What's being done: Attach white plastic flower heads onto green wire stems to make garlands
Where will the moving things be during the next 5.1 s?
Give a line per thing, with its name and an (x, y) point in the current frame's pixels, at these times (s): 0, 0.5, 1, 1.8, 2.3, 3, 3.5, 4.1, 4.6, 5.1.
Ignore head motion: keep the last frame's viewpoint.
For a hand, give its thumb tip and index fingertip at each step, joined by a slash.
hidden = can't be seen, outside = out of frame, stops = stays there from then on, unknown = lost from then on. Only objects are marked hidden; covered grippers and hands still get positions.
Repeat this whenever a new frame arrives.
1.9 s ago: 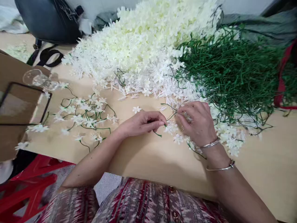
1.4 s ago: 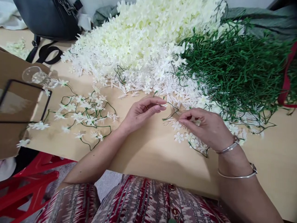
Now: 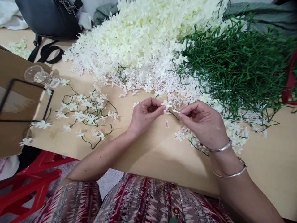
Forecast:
green wire stem: (173, 113) (162, 99) (160, 97) hidden hidden hidden hidden (161, 99) (163, 98) (164, 97)
white plastic flower head: (167, 106) (172, 108) (170, 108) (171, 108) (171, 108) (173, 108) (173, 108) (173, 108) (173, 109) (176, 111)
left hand: (170, 107)/(161, 108) (169, 111)/(166, 113) (169, 110)/(163, 113) (169, 110)/(165, 109) (172, 109)/(171, 107) (172, 110)/(168, 109) (174, 110)/(168, 111) (174, 110)/(167, 111) (172, 112)/(170, 112) (174, 112)/(174, 109)
right hand: (177, 115)/(183, 115) (172, 112)/(179, 109) (173, 111)/(176, 115) (172, 111)/(173, 114) (170, 110)/(172, 113) (173, 112)/(177, 105) (175, 111)/(177, 111) (173, 109)/(178, 115) (172, 110)/(178, 98) (177, 110)/(175, 111)

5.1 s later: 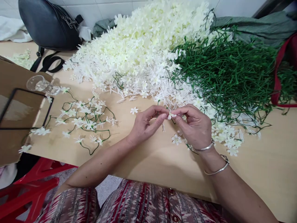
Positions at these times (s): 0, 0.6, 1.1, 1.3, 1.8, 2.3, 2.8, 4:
white plastic flower head: (171, 116) (168, 116) (170, 119) (166, 118) (167, 115) (167, 116) (165, 119) (166, 113)
left hand: (168, 117)/(170, 115) (168, 116)/(166, 116) (169, 120)/(167, 119) (168, 119)/(165, 118) (167, 117)/(164, 117) (169, 120)/(166, 117) (169, 120)/(164, 118) (167, 115)/(165, 115)
right hand: (172, 115)/(170, 116) (167, 115)/(171, 115) (165, 120)/(170, 111) (166, 118)/(166, 120) (164, 118)/(170, 114) (165, 117)/(167, 120) (164, 119)/(165, 121) (166, 114)/(168, 114)

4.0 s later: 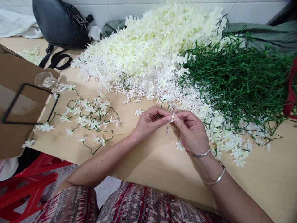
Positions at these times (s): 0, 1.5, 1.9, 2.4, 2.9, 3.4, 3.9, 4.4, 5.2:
green wire stem: (163, 103) (171, 118) (170, 117) (172, 119) stops
white plastic flower head: (172, 117) (177, 118) (175, 121) (176, 121) (176, 122) (176, 123) (174, 123) (173, 123) (175, 121)
white plastic stamen: hidden (182, 116) (179, 120) (181, 121) (181, 121) (180, 121) (178, 122) (177, 121) (179, 119)
right hand: (172, 118)/(173, 118) (176, 119)/(179, 114) (172, 122)/(176, 121) (173, 123)/(176, 121) (173, 123)/(177, 122) (172, 124)/(175, 123) (172, 122)/(175, 124) (171, 122)/(173, 123) (174, 121)/(176, 120)

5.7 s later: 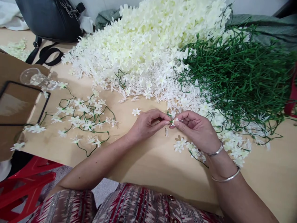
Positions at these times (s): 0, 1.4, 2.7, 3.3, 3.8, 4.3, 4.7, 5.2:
green wire stem: (170, 117) (170, 118) (176, 123) hidden hidden (170, 124) (166, 117) (157, 123)
left hand: (171, 123)/(170, 121) (169, 123)/(169, 120) (69, 77)/(106, 64) (115, 94)/(112, 82) (77, 75)/(75, 62) (185, 134)/(183, 110) (162, 118)/(168, 107) (162, 115)/(166, 110)
right hand: (171, 122)/(176, 123) (171, 123)/(174, 118) (185, 111)/(181, 111) (174, 120)/(173, 123) (194, 111)/(198, 109) (194, 124)/(200, 107) (180, 120)/(186, 109) (181, 112)/(181, 115)

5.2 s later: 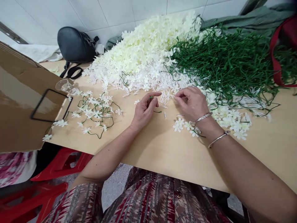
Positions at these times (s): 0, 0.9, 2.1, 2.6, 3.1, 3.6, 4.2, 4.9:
green wire stem: (155, 109) (160, 125) stops
white plastic flower head: hidden hidden (172, 81) (161, 100) (159, 101) (168, 107) (169, 106) (180, 101)
white plastic stamen: hidden (189, 84) (183, 87) (171, 95) (166, 105) (169, 108) (172, 105) (184, 100)
left hand: (157, 98)/(161, 95) (167, 93)/(171, 89) (170, 81)/(171, 82) (163, 99)/(159, 98) (159, 98)/(157, 103) (166, 108)/(166, 107) (168, 111)/(167, 108) (166, 112)/(164, 109)
right hand: (176, 98)/(176, 101) (188, 86)/(187, 84) (184, 88)/(184, 89) (174, 96)/(171, 100) (170, 103)/(170, 108) (167, 109)/(169, 112) (170, 109)/(172, 110) (183, 99)/(181, 99)

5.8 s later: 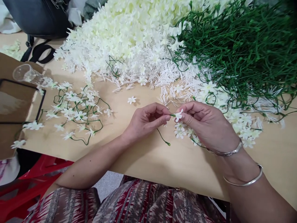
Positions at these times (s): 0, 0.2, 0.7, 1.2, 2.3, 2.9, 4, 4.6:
green wire stem: (159, 131) (160, 132) (158, 133) (156, 135) (157, 125) (157, 125) (157, 125) hidden
white plastic flower head: (179, 115) (180, 116) (177, 118) (174, 121) hidden hidden hidden hidden
white plastic flower head: hidden hidden hidden hidden hidden hidden (164, 106) (165, 112)
white plastic stamen: hidden hidden hidden hidden hidden (181, 115) (186, 108) (182, 106)
left hand: (175, 118)/(169, 118) (175, 117)/(168, 117) (175, 119)/(169, 118) (174, 121)/(170, 121) (154, 106)/(150, 110) (174, 121)/(175, 114) (166, 104)/(164, 104) (173, 110)/(161, 114)
right hand: (175, 115)/(177, 114) (176, 116)/(179, 115) (172, 119)/(176, 119) (169, 121)/(175, 121) (178, 120)/(181, 120) (183, 115)/(182, 117) (179, 111)/(185, 106) (182, 109)/(182, 106)

